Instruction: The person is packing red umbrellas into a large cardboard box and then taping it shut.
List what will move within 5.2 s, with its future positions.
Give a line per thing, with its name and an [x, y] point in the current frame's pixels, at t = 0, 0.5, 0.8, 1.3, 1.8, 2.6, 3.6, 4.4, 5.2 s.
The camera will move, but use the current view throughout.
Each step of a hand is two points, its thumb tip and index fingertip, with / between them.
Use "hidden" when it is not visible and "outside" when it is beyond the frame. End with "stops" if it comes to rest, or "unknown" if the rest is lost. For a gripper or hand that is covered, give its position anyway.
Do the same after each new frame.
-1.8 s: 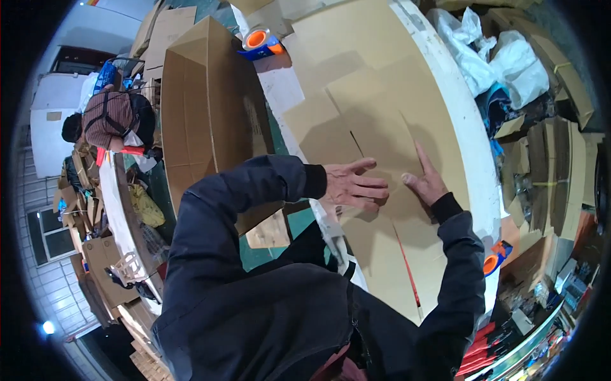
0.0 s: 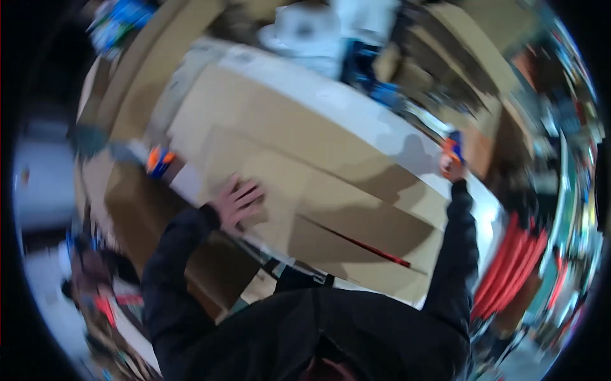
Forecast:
long cardboard box: [305, 217] [277, 209] [263, 204] [264, 212] [282, 205] [287, 210] [306, 223] [310, 221] [339, 233]
blue and orange tape dispenser: [452, 152] [201, 142] [153, 171] [171, 180] [188, 192] [233, 199] [363, 250] [363, 250] [416, 260]
left hand: [237, 240]/[254, 211] [245, 245]/[257, 217] [250, 246]/[259, 217] [251, 247]/[262, 216] [261, 240]/[264, 215] [261, 238]/[262, 223] [315, 266]/[324, 240] [315, 266]/[328, 239] [319, 271]/[332, 240]
right hand: [445, 152]/[440, 149] [232, 120]/[229, 109] [157, 163]/[165, 156] [171, 181]/[177, 170] [200, 198]/[198, 190] [245, 211]/[235, 198] [370, 234]/[364, 204] [360, 216]/[357, 188] [426, 273]/[419, 264]

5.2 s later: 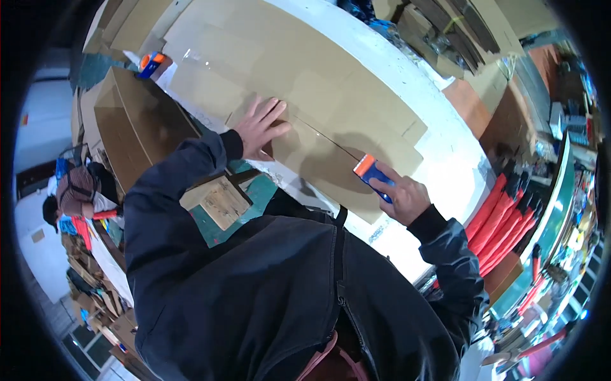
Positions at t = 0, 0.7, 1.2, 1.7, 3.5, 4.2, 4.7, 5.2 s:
long cardboard box: [301, 124] [306, 124] [282, 110] [267, 92] [228, 292] [196, 276] [151, 245] [126, 200]
blue and orange tape dispenser: [375, 177] [403, 199] [416, 217] [424, 214] stops
left hand: [271, 160]/[290, 127] [352, 213]/[386, 202] [351, 204]/[372, 188] [212, 47]/[197, 39] [201, 325]/[202, 319] [163, 312]/[169, 306] [108, 228]/[115, 223] [80, 157]/[89, 145]
right hand: [383, 198]/[376, 181] [405, 220]/[399, 209] [425, 215]/[435, 209] unknown

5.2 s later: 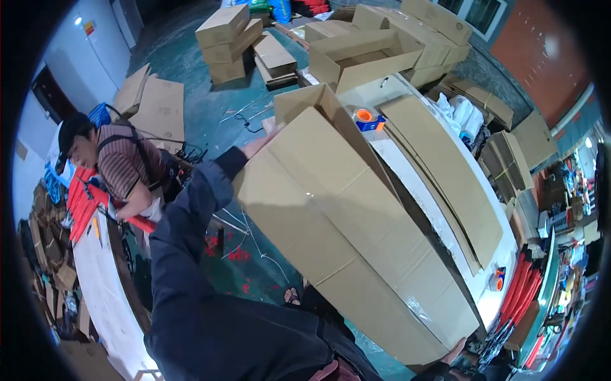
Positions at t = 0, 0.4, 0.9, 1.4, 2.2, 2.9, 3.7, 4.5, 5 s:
long cardboard box: [348, 233] [371, 180] [338, 166] [351, 175] [341, 194] [347, 202] [342, 205] [330, 200] [327, 196]
left hand: [286, 128]/[294, 130] [330, 69]/[332, 81] [300, 96]/[306, 104] [300, 86]/[307, 95] unknown
right hand: [465, 341]/[459, 329] [464, 317]/[458, 307] [444, 251]/[432, 242] [421, 273]/[415, 264] [408, 274]/[401, 268] [373, 288]/[378, 286] [385, 266]/[387, 263] [391, 274]/[383, 270] [381, 261]/[381, 268]

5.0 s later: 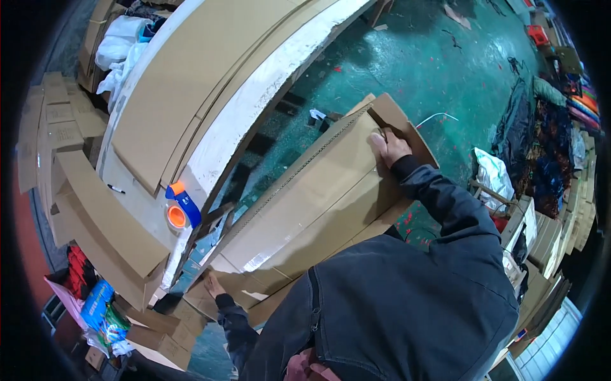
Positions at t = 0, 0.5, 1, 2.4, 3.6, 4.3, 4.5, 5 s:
long cardboard box: [305, 219] [306, 214] [306, 210] [327, 188] [327, 188] [327, 188] [327, 188] hidden
long cardboard box: [196, 71] [196, 71] [196, 71] [196, 71] [196, 71] outside outside [174, 8]
left hand: [217, 268]/[206, 267] [263, 263]/[227, 256] [270, 247]/[239, 245] [456, 123]/[446, 104] [306, 9]/[297, 18] [250, 113]/[247, 100] [224, 164]/[216, 150] [177, 185]/[173, 206]
right hand: [379, 138]/[383, 130] [363, 162]/[369, 138] [359, 147]/[365, 134] [474, 109]/[468, 108] outside outside outside outside

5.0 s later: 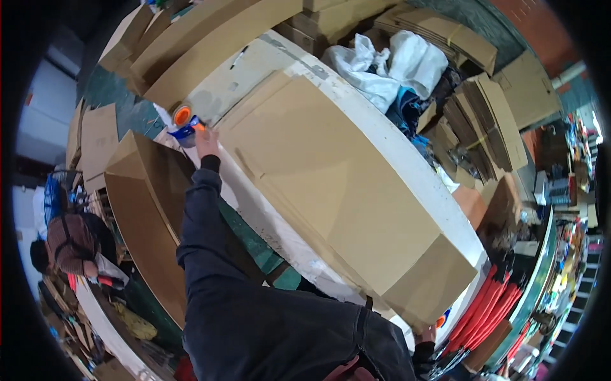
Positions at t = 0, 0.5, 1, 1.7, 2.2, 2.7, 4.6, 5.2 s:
long cardboard box: [344, 190] [386, 213] [384, 209] [381, 203] [383, 195] [370, 192] [361, 177] [355, 182]
left hand: [218, 132]/[202, 125] [395, 174]/[412, 152] [395, 211]/[398, 198] [386, 174]/[372, 165] [360, 166]/[364, 151] [252, 105]/[247, 94] [245, 152]/[239, 145] [300, 126]/[294, 111]
right hand: [425, 320]/[431, 313] [435, 340]/[447, 331] [428, 299]/[438, 293] [451, 290]/[472, 287] [452, 305]/[458, 306] [462, 326]/[466, 325] [434, 317]/[430, 309] [434, 286]/[441, 276]

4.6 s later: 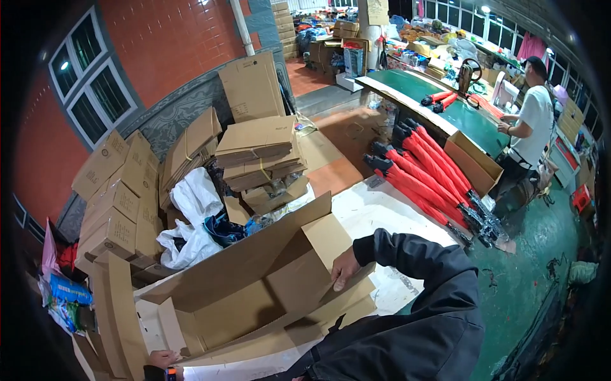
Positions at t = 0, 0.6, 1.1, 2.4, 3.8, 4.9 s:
blue and orange tape dispenser: hidden hidden hidden hidden [401, 252] [269, 299]
long cardboard box: [253, 291] [259, 294] [256, 288] [229, 319] [291, 318] [232, 333]
left hand: [179, 358]/[177, 358] [185, 321]/[177, 319] [183, 322]/[167, 320] [168, 328]/[163, 327] [179, 334]/[165, 326] [183, 330]/[169, 323]
right hand: [337, 293]/[342, 287] [327, 276]/[325, 264] [309, 223]/[304, 209] [279, 279]/[262, 270] [404, 250]/[404, 236] [276, 309]/[249, 304]

